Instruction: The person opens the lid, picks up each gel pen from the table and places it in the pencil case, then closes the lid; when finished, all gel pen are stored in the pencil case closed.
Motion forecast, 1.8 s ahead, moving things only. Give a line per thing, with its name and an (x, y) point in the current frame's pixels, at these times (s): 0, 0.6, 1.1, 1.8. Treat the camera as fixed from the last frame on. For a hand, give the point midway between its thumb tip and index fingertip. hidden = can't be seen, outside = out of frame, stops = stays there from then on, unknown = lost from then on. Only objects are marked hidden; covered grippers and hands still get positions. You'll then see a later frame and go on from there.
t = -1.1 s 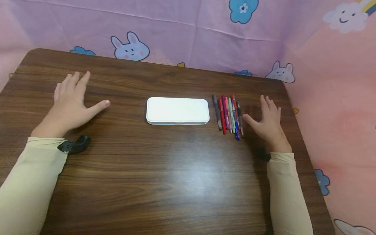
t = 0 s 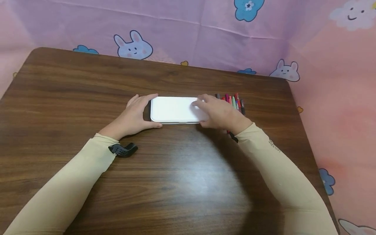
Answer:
right hand: (190, 114) (191, 114) (191, 113) (196, 104)

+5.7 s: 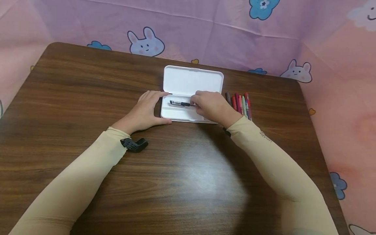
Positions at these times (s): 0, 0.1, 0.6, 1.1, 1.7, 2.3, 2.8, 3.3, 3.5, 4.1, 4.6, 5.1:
clear gel pen with red grip: (250, 110) (250, 110) (250, 110) (250, 110) (250, 110) (251, 110) (252, 111) (254, 112) (258, 106) (205, 97) (192, 103) (191, 104)
right hand: (188, 106) (186, 106) (186, 106) (232, 99) (246, 113) (245, 114) (247, 116) (250, 116) (252, 110) (205, 101) (192, 104) (192, 105)

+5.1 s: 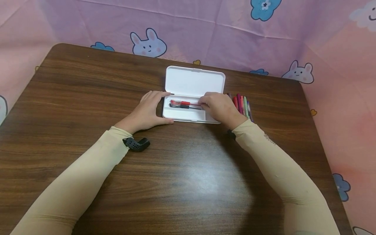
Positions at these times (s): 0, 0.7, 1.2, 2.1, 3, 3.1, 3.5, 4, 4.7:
clear gel pen with blue cap: (250, 114) (250, 114) (255, 121) (263, 120) (211, 98) (203, 99) (192, 100) (191, 101) (190, 103)
right hand: (193, 106) (229, 100) (245, 114) (254, 117) (205, 99) (197, 100) (184, 102) (182, 102) (185, 104)

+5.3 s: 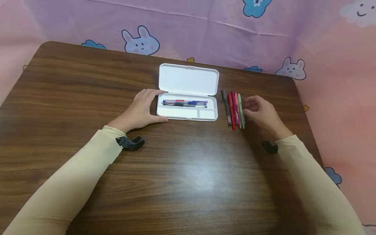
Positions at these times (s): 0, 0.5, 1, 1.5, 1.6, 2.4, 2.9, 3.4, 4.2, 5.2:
mint green pen: (241, 110) (242, 111) (242, 111) (245, 111) (246, 111) (229, 98) (189, 97) (185, 97) stops
right hand: (237, 106) (235, 111) (237, 113) (240, 115) (242, 115) (228, 102) (188, 98) (183, 98) (215, 96) (233, 109)

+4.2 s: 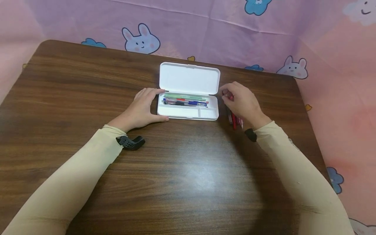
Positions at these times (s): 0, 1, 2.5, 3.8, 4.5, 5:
coral pink pen: (240, 119) (241, 109) (206, 96) (188, 99) stops
magenta pen: (237, 117) (237, 117) hidden hidden (236, 107) (237, 107)
right hand: (216, 95) (234, 109) (204, 100) (206, 98) (231, 107) (231, 108)

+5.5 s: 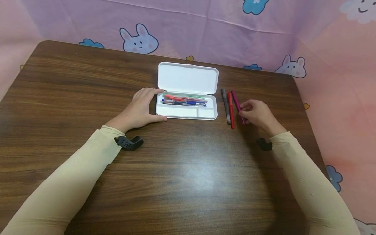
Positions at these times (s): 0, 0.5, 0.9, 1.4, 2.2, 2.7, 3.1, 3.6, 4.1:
magenta pen: (239, 108) (245, 109) (239, 98) (193, 96) (184, 99) stops
right hand: (233, 111) (241, 114) (235, 104) (193, 101) (183, 101) (208, 94) (234, 97) (226, 106) (227, 106)

